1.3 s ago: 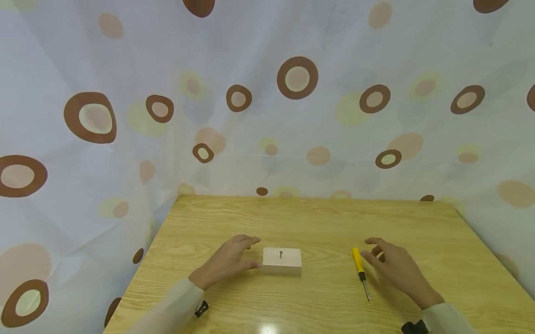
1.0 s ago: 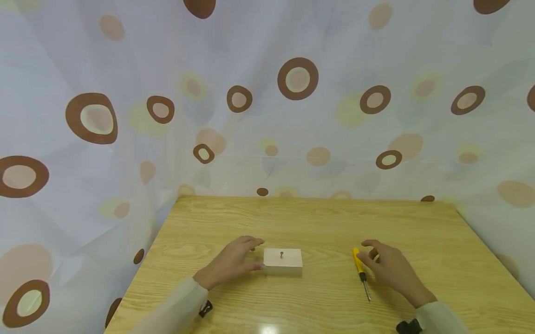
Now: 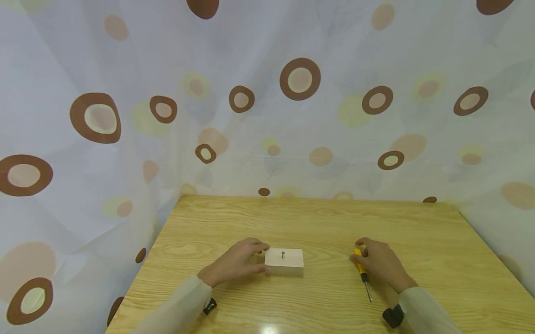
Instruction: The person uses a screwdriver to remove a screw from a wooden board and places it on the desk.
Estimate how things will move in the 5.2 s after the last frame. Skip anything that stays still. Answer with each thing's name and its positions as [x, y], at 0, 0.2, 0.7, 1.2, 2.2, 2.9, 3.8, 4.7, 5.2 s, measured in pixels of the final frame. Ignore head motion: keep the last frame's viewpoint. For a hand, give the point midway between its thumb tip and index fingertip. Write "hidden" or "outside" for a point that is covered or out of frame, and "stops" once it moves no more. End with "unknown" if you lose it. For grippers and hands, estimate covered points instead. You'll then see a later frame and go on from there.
yellow-handled screwdriver: [362, 271] [362, 271] [361, 269] [353, 258] [334, 241] [315, 234] [296, 227] [286, 230] [284, 234]
right hand: [355, 247] [355, 249] [355, 246] [347, 232] [332, 218] [315, 212] [299, 207] [290, 211] [285, 219]

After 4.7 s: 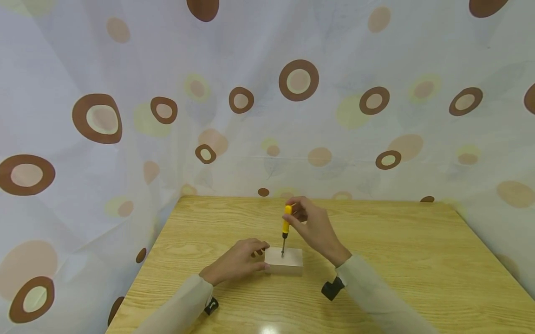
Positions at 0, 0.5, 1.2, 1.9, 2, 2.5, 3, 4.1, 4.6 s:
right hand: [290, 210] [284, 218] [286, 222] stops

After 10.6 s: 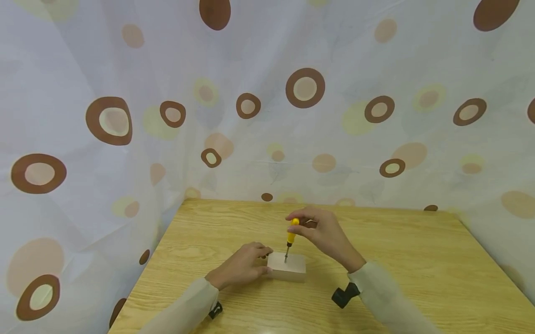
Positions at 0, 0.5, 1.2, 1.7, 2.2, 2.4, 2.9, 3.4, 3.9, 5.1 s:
yellow-handled screwdriver: [291, 238] [292, 237] [291, 237] [290, 236] [290, 237] [291, 236] [292, 236] [291, 237] [292, 236] [316, 238]
right hand: [293, 222] [295, 222] [295, 222] [294, 220] [292, 222] [293, 220] [292, 219] [292, 220] [294, 218] [318, 215]

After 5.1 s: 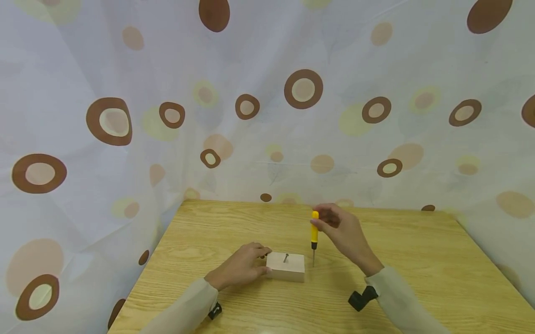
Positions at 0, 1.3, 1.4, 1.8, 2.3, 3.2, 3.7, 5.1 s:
yellow-handled screwdriver: [314, 238] [343, 255] [346, 256] [352, 262] [359, 265] [363, 270] [364, 274] [365, 276]
left hand: [278, 257] [279, 257] [279, 256] [279, 256] [279, 257] [284, 247] [294, 251] [296, 254]
right hand: [316, 215] [341, 229] [343, 230] [350, 234] [355, 237] [358, 243] [358, 247] [360, 248]

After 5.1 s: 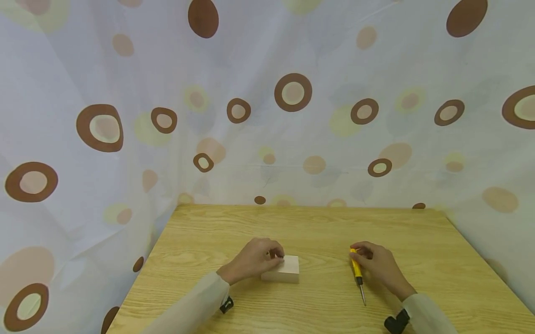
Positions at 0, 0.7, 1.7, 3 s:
small metal screw: [281, 260] [276, 257] [242, 260] [224, 272]
left hand: [289, 255] [285, 250] [253, 252] [238, 261]

